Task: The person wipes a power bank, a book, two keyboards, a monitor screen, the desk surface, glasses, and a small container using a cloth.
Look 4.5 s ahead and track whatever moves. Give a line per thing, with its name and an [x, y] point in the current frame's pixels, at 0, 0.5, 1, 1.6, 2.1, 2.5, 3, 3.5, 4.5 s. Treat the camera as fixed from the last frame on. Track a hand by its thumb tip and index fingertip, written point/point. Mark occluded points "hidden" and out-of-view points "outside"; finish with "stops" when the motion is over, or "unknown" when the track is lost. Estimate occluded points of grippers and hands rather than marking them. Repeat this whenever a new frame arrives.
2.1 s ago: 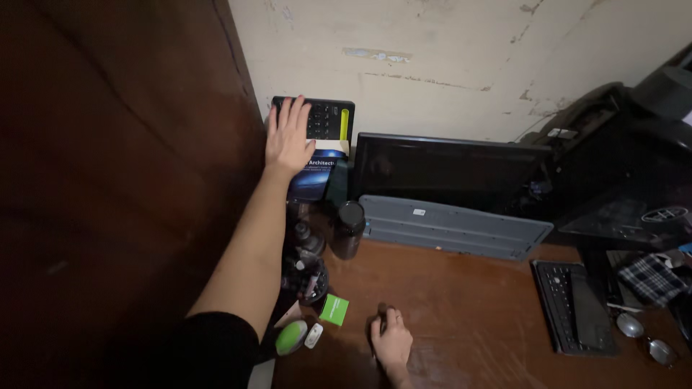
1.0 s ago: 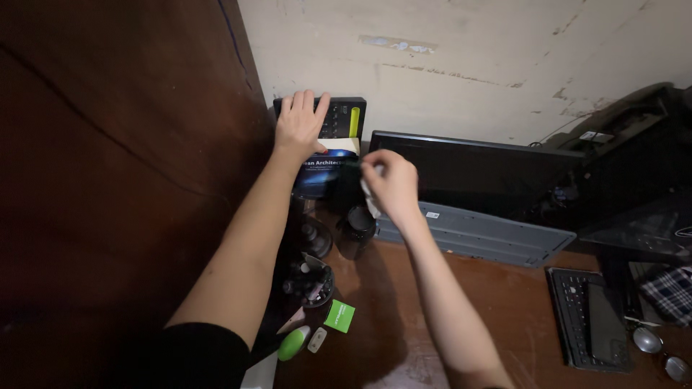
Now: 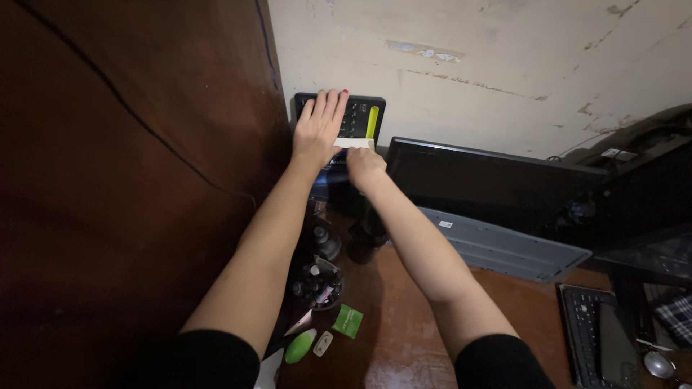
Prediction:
white wiping cloth: hidden hidden [543, 354] outside [388, 356] outside [433, 368] [422, 382] outside
dark green power bank: [355, 171] [349, 165] [478, 283] [413, 382] [416, 381] [412, 375] outside [433, 349] [388, 355]
left hand: [337, 146]/[341, 89] [324, 119]/[315, 104] [419, 261]/[421, 246] [376, 360]/[377, 354] [375, 361]/[377, 344] [378, 362]/[379, 345] [376, 369]/[387, 369] [405, 372]/[403, 369] [386, 322]/[392, 320]
right hand: [358, 166]/[357, 160] [363, 152]/[362, 145] [535, 317]/[541, 332] outside [372, 381]/[386, 353] outside/[473, 382] [454, 387]/[440, 386] [445, 378]/[428, 370] outside

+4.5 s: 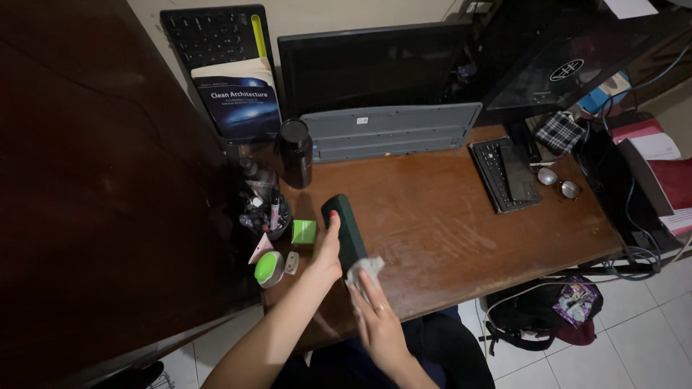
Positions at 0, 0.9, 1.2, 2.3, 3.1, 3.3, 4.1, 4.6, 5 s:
white wiping cloth: [364, 272] [398, 259] [398, 220] [351, 248] [341, 246] [337, 245] [359, 219] [359, 211] [358, 209]
dark green power bank: [346, 238] [353, 235] [367, 261] [327, 218] [315, 217] [311, 217] stops
left hand: [335, 213]/[342, 215] [334, 213]/[340, 212] [361, 225]/[360, 225] [307, 237]/[316, 209] [302, 292]/[309, 268] [293, 297]/[304, 270] [304, 128]/[302, 124] [227, 89]/[205, 56] [228, 101]/[205, 80]
right hand: [360, 312]/[354, 289] [421, 258]/[404, 244] [410, 229]/[393, 216] [351, 236]/[348, 241] [338, 235]/[339, 240] [335, 234]/[339, 243] [367, 210]/[361, 212] [354, 228]/[360, 209] [354, 230]/[360, 209]

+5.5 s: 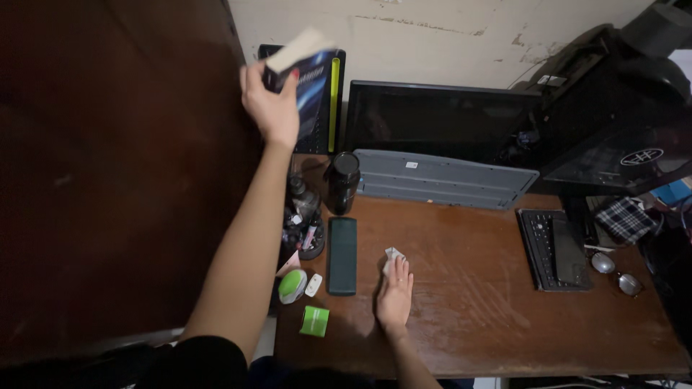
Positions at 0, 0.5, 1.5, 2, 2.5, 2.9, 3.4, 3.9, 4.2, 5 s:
white wiping cloth: [391, 260] [478, 221] [502, 300] [491, 345] [445, 329] [502, 320] [559, 377] [456, 349] [413, 343] [527, 341]
Clean Architecture book: [302, 89] [414, 168] [443, 325] [426, 300] [417, 326] [420, 350] [427, 350] [415, 371] outside outside
left hand: [294, 76]/[275, 71] [375, 124]/[356, 118] [428, 261]/[418, 269] [380, 238]/[383, 245] [377, 242]/[387, 243] [411, 280]/[422, 272] [409, 336]/[411, 299] [394, 364]/[411, 317] outside/[414, 344] [386, 376]/[395, 338]
right hand: [384, 277]/[391, 258] [439, 273]/[475, 235] [433, 323]/[459, 287] [461, 373]/[488, 328] [408, 365]/[438, 313] [493, 330]/[460, 310] outside/[544, 376] [410, 373]/[438, 329] [397, 353]/[399, 320] [536, 348]/[518, 341]

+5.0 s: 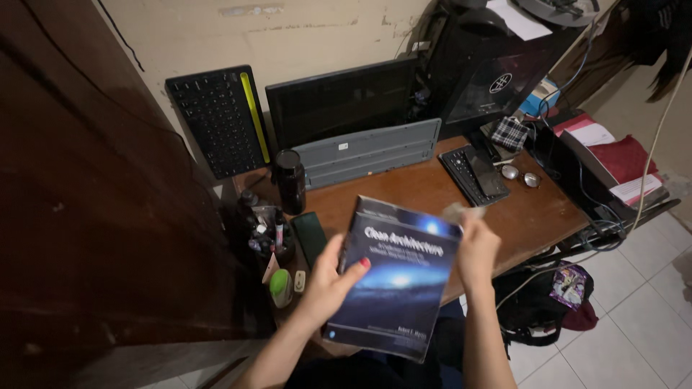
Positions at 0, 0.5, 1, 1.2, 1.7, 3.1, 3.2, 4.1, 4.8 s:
white wiping cloth: [463, 215] [371, 227] [430, 252] [466, 235] [469, 267] [388, 244] [383, 240] [443, 228] [422, 240]
Clean Architecture book: [394, 280] [381, 250] [390, 222] [389, 224] [396, 217] [397, 234] [401, 242] [400, 268] [374, 232]
left hand: [370, 265]/[367, 242] [346, 225]/[349, 224] [343, 217]/[350, 214] [342, 217]/[344, 209] [342, 217]/[346, 207] [355, 240]/[383, 235] [362, 242]/[385, 240] [351, 283]/[376, 265] [332, 259]/[354, 242]
right hand: [468, 214]/[459, 220] [358, 261]/[352, 232] [407, 286]/[416, 255] [443, 258]/[476, 232] [480, 266]/[467, 248] [366, 288]/[360, 250] [372, 285]/[376, 239] [404, 267]/[422, 225] [391, 283]/[402, 243]

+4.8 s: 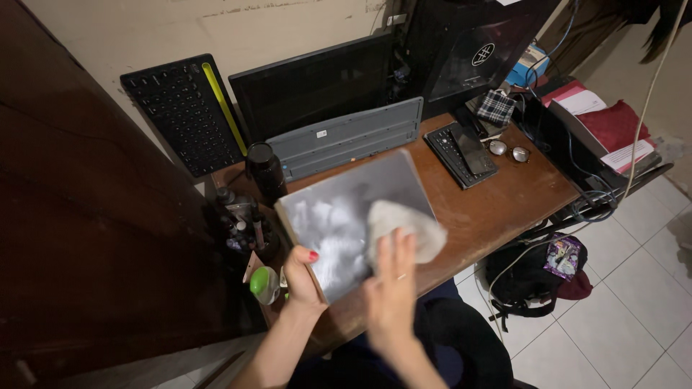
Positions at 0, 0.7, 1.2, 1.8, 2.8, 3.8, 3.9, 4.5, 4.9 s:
white wiping cloth: [404, 232] [358, 245] [466, 197] [371, 213] [416, 224] [437, 220] [355, 243] [411, 229] hidden
Clean Architecture book: [357, 225] [370, 202] [381, 221] [379, 245] [392, 254] [372, 248] [377, 252] [369, 255] [411, 244]
left hand: [313, 256]/[336, 236] [311, 235]/[345, 226] [329, 241]/[357, 229] [334, 237]/[357, 229] [328, 234]/[354, 227] [321, 245]/[333, 223] [330, 242]/[343, 218] [346, 274]/[357, 225] [408, 290]/[417, 247]
right hand: [374, 278]/[384, 236] [350, 281]/[358, 247] [464, 217]/[506, 192] [369, 230]/[361, 199] [409, 216]/[395, 230] [454, 211]/[434, 196] [365, 253]/[359, 214] [413, 225]/[404, 207] [437, 270]/[405, 258]

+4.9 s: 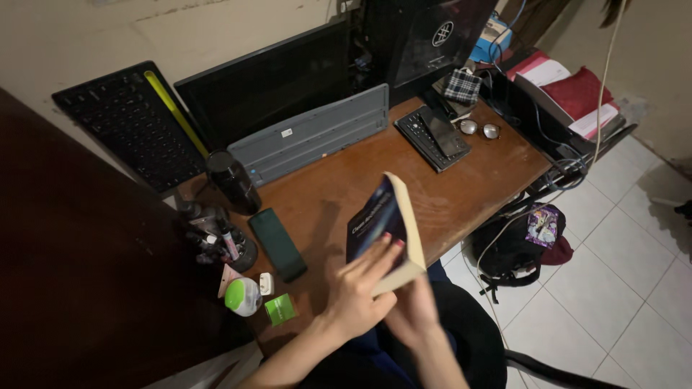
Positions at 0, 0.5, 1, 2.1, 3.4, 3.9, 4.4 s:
white wiping cloth: hidden hidden hidden [492, 226] [376, 201] [369, 195] [367, 193]
Clean Architecture book: [384, 234] [427, 255] [470, 214] [487, 176] stops
black keyboard with yellow-green strip: [135, 128] [135, 128] [135, 128] [135, 128] [135, 128] [135, 128] [152, 130]
left hand: [383, 282]/[388, 237] [423, 308]/[440, 302] [373, 289]/[374, 262] [377, 287]/[375, 258] [260, 188]/[273, 182] [91, 90]/[71, 76] [123, 101]/[104, 96]
right hand: [413, 257]/[381, 248] [455, 276]/[445, 273] [478, 233]/[470, 227] [510, 233]/[497, 230] [356, 205]/[362, 185] [348, 196]/[357, 177] [348, 194]/[356, 175]

